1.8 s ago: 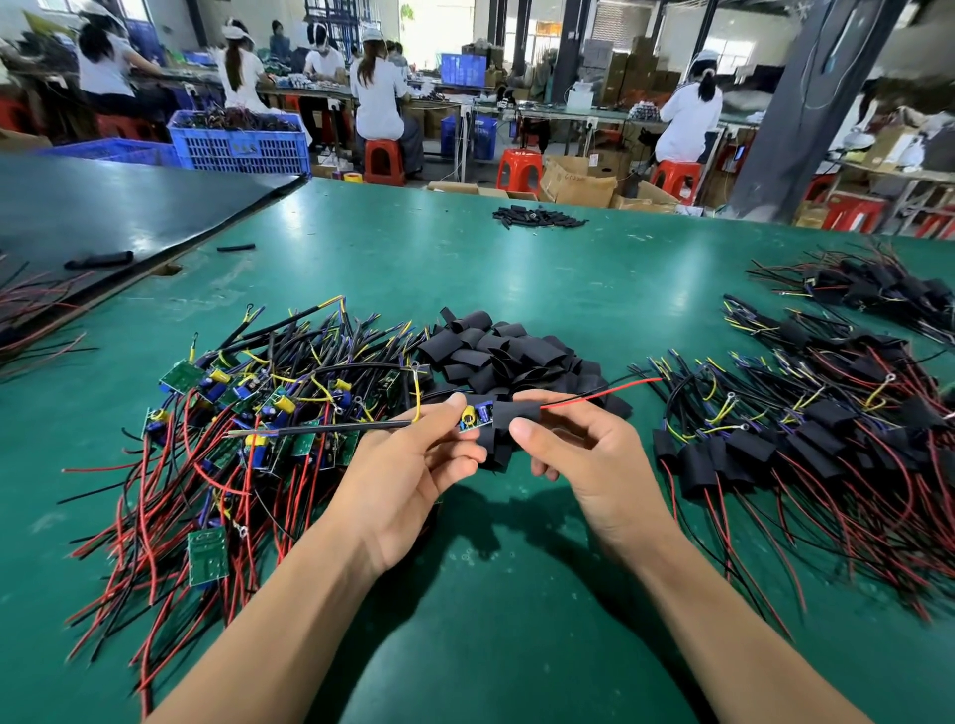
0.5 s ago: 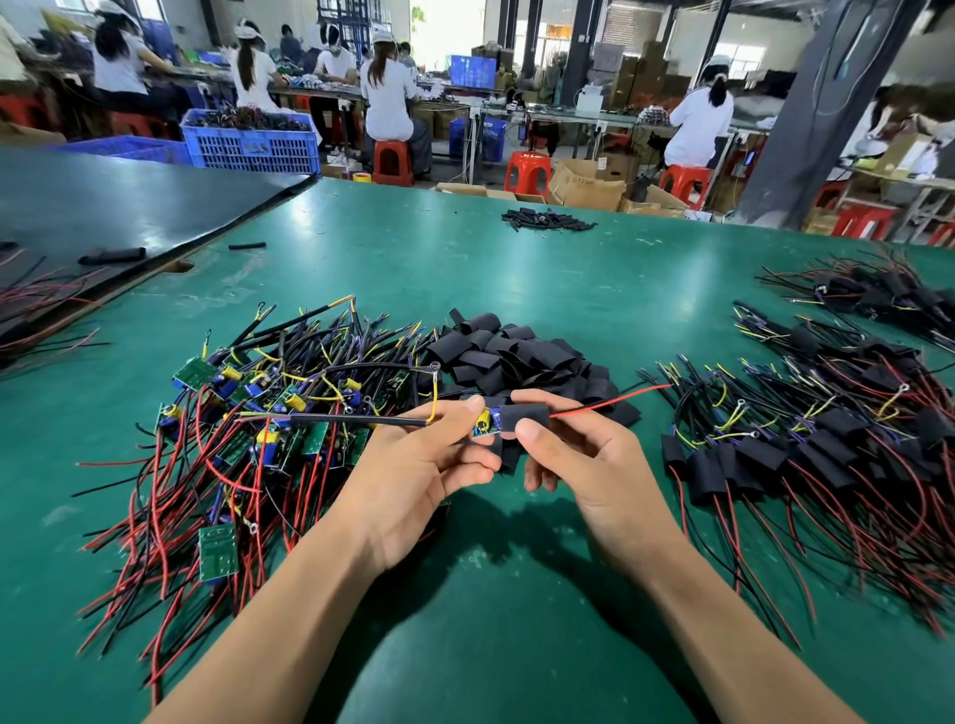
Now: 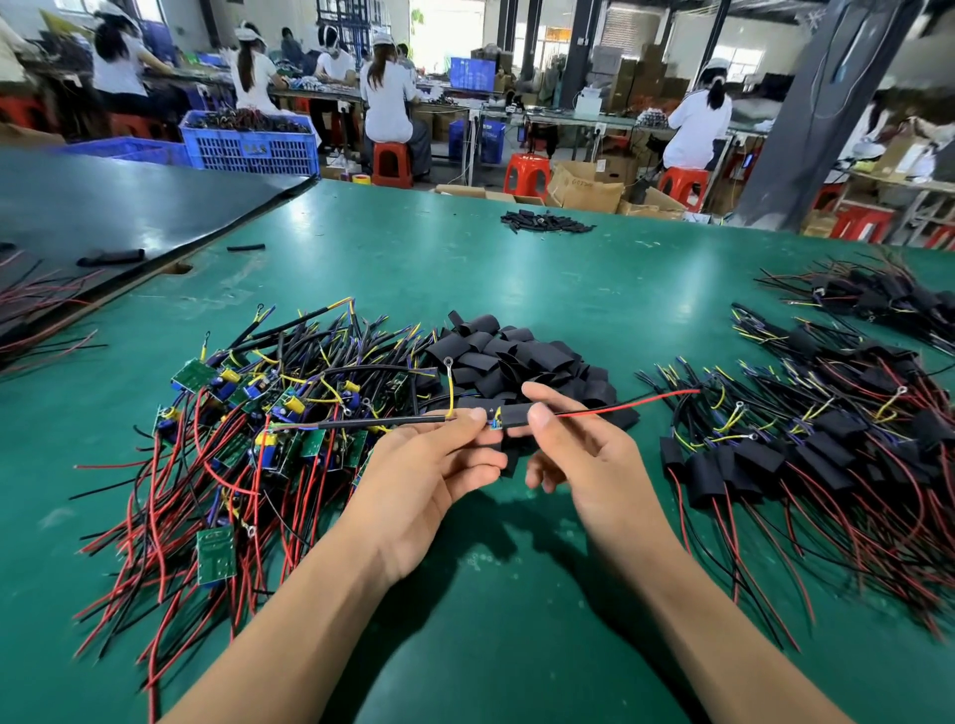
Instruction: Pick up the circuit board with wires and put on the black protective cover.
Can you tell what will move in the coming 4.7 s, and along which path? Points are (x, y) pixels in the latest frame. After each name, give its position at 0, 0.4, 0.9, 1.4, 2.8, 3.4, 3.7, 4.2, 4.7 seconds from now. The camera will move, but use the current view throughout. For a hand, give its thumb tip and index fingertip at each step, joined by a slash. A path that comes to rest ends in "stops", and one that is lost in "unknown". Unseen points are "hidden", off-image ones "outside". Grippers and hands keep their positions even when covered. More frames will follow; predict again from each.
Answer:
black protective sleeve: (521, 415) (512, 420) (500, 431) (500, 437) (719, 461) hidden hidden hidden hidden
circuit board with wires: hidden hidden hidden hidden hidden hidden hidden (458, 396) (516, 444)
black protective sleeve: hidden hidden hidden hidden (483, 442) (483, 442) (483, 442) (506, 442) (556, 440)
left hand: (489, 412)/(498, 422) (488, 423)/(490, 419) (477, 425)/(492, 417) (478, 430)/(488, 423) (478, 429)/(472, 460) (464, 468)/(457, 442) (449, 440)/(451, 425) (459, 394)/(442, 379) (516, 445)/(524, 405)
right hand: (538, 406)/(517, 387) (535, 410)/(501, 389) (518, 434)/(504, 438) (517, 437)/(496, 444) (674, 410)/(636, 410) (556, 429)/(543, 421) (531, 442)/(521, 434) (503, 472)/(515, 422) (531, 441)/(529, 426)

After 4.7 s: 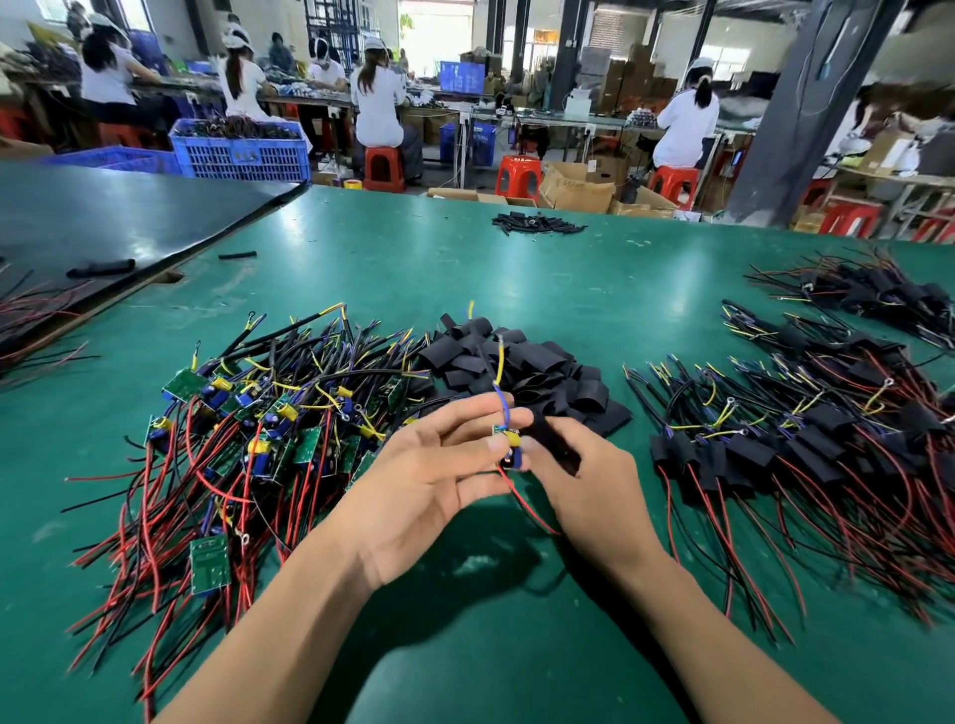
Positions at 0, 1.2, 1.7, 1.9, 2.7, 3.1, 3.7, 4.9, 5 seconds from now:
circuit board with wires: (507, 446) (414, 390) (414, 390) (415, 389) (443, 403) (483, 415) (493, 414) (512, 434) (511, 433)
black protective sleeve: (549, 440) (596, 427) (585, 431) (577, 436) (539, 425) (529, 423) (515, 420) (531, 433) (530, 433)
left hand: (507, 447)/(515, 406) (413, 391)/(407, 374) (413, 389)/(408, 372) (412, 388)/(406, 372) (448, 400)/(426, 401) (472, 408)/(472, 409) (473, 407)/(470, 411) (500, 449)/(499, 430) (499, 446)/(499, 428)
right hand: (524, 443)/(522, 428) (599, 386)/(605, 428) (580, 389)/(608, 436) (573, 393)/(599, 440) (546, 400)/(533, 423) (519, 427)/(517, 410) (516, 411)/(499, 412) (539, 409)/(521, 386) (541, 410)/(517, 393)

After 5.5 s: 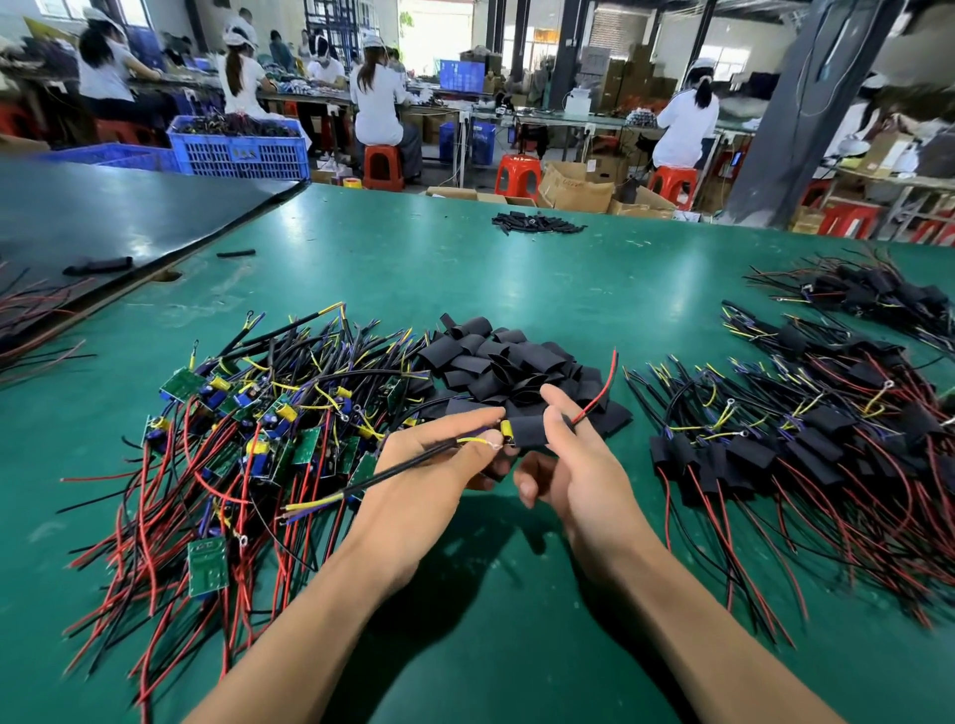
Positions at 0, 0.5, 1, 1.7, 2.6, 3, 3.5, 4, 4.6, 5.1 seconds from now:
circuit board with wires: (521, 431) (518, 437) (507, 430) (516, 424) (547, 398) (661, 425) (682, 433) (692, 444) (704, 447) hidden
black protective sleeve: (531, 431) (522, 435) (508, 430) (518, 424) (548, 401) (661, 427) (684, 433) (694, 446) (704, 447) hidden
left hand: (495, 436)/(505, 416) (490, 442)/(489, 434) (478, 424)/(482, 416) (479, 431)/(478, 416) (483, 425)/(486, 428) (479, 438)/(484, 438) (497, 476)/(508, 483) (514, 487)/(516, 489) stops
right hand: (542, 407)/(531, 383) (520, 417)/(512, 392) (515, 424)/(506, 412) (520, 423)/(507, 408) (565, 383)/(535, 412) (672, 386)/(641, 401) (662, 391)/(649, 416) (683, 405)/(654, 437) (677, 416)/(627, 410) (671, 409)/(653, 398)

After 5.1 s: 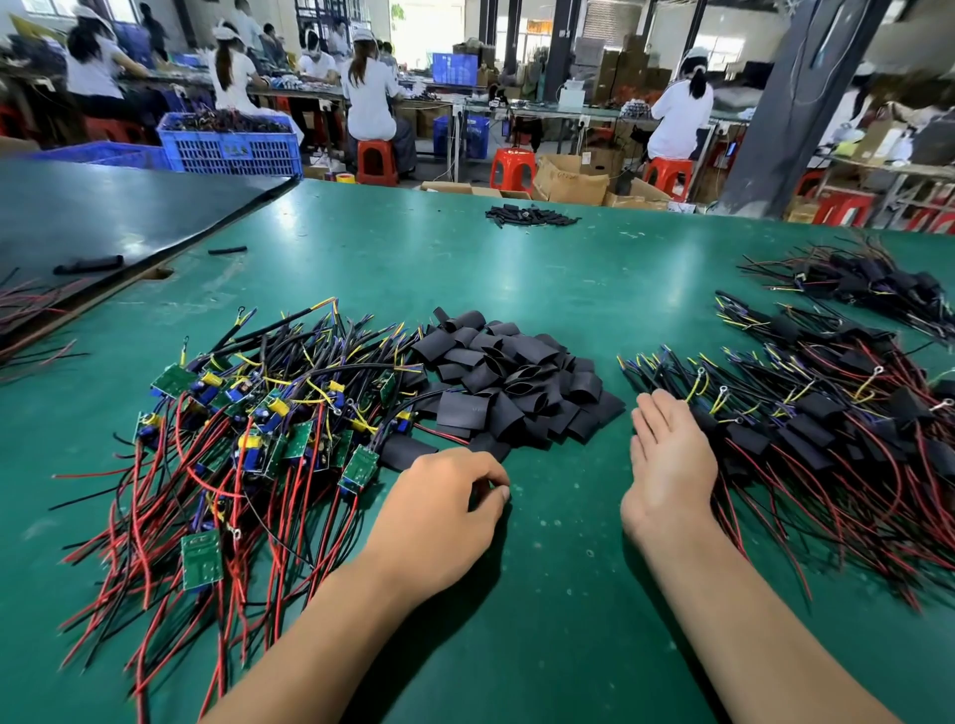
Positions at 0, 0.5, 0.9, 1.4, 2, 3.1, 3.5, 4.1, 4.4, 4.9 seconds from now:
circuit board with wires: hidden hidden hidden hidden hidden (538, 456) (495, 434) (479, 423) (505, 430) (426, 441)
left hand: (508, 478)/(512, 481) (423, 478)/(434, 434) (399, 471)/(411, 431) (400, 456)/(407, 451) (460, 423)/(476, 373) (558, 470)/(539, 463) (532, 446)/(486, 444) (516, 437)/(495, 409) (518, 434)/(508, 446) (438, 423)/(441, 437)
right hand: (663, 398)/(645, 387) (564, 414)/(544, 407) (536, 428)/(521, 422) (507, 450)/(493, 445) (502, 424)/(489, 419) (552, 386)/(515, 385) (509, 417)/(487, 395) (474, 486)/(464, 480) (510, 451)/(497, 482) (534, 431)/(525, 422)

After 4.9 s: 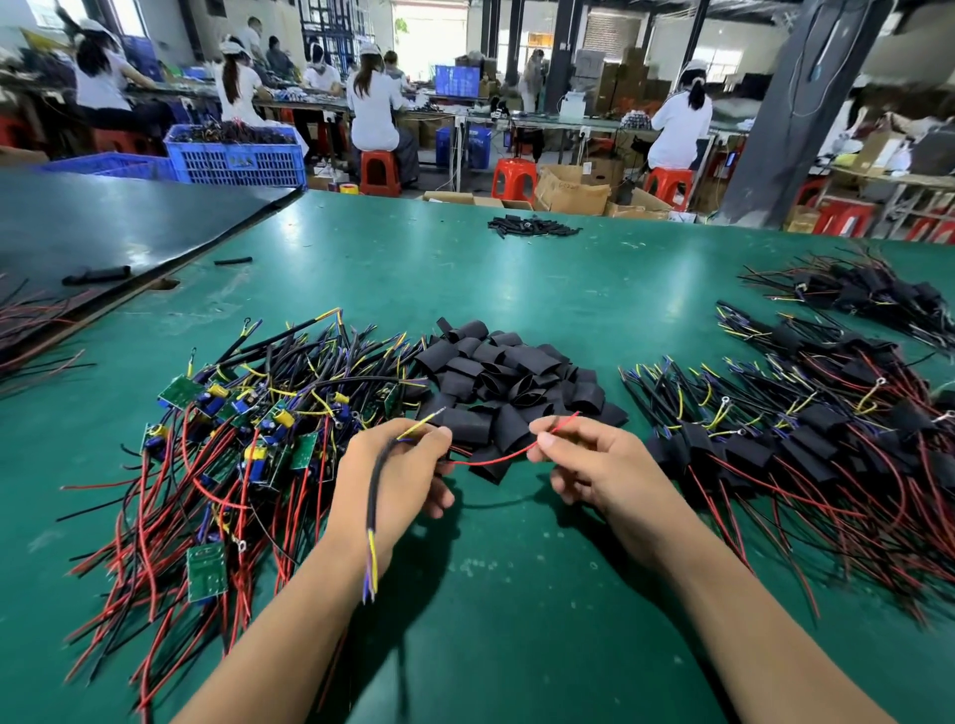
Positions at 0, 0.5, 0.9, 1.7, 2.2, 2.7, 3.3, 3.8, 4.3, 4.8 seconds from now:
circuit board with wires: (430, 452) (421, 453) (422, 443) (412, 443) (420, 445) (429, 441) (430, 446) (452, 464) (408, 426) (412, 426)
black protective sleeve: hidden hidden hidden hidden hidden (510, 443) (492, 443) (510, 438) (597, 392) (572, 397)
left hand: (441, 435)/(445, 448) (442, 433)/(435, 439) (439, 439)/(422, 431) (425, 418)/(438, 429) (436, 425)/(440, 426) (482, 431)/(466, 436) (477, 448)/(463, 444) (503, 481)/(480, 458) (444, 436)/(419, 418) (447, 437)/(434, 421)
right hand: (537, 443)/(529, 434) (516, 469)/(511, 423) (525, 450)/(515, 427) (506, 454)/(504, 412) (515, 445)/(521, 411) (504, 451)/(493, 440) (500, 452)/(494, 409) (517, 429)/(521, 410) (602, 387)/(602, 380) (580, 396)/(584, 381)

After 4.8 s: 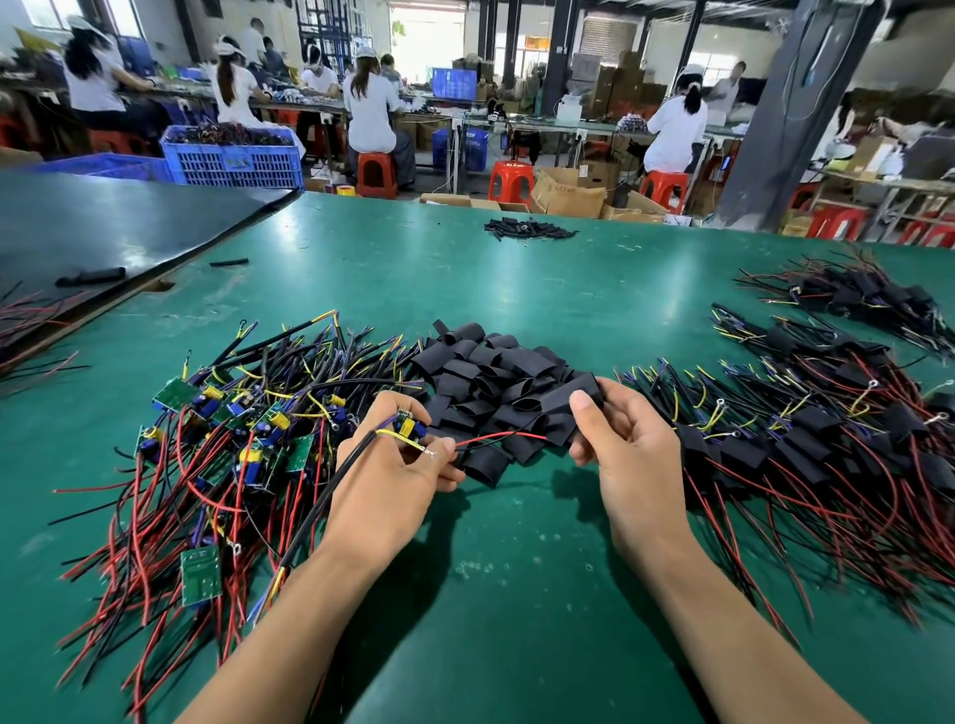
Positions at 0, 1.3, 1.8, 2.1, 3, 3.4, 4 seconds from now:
circuit board with wires: (409, 428) (426, 434) (447, 423) (450, 423) (464, 425) stops
black protective sleeve: (569, 399) (508, 419) (486, 432) (488, 425) (493, 422) (494, 421) (485, 427)
left hand: (444, 439)/(431, 423) (470, 425)/(478, 437) (434, 400)/(475, 412) (442, 401)/(466, 423) (450, 400)/(476, 436) (451, 399)/(472, 440) (450, 402)/(466, 437)
right hand: (577, 398)/(581, 383) (513, 427)/(522, 404) (491, 440)/(502, 417) (492, 441)/(506, 419) (500, 431)/(512, 418) (513, 426)/(518, 416) (495, 435)/(496, 412)

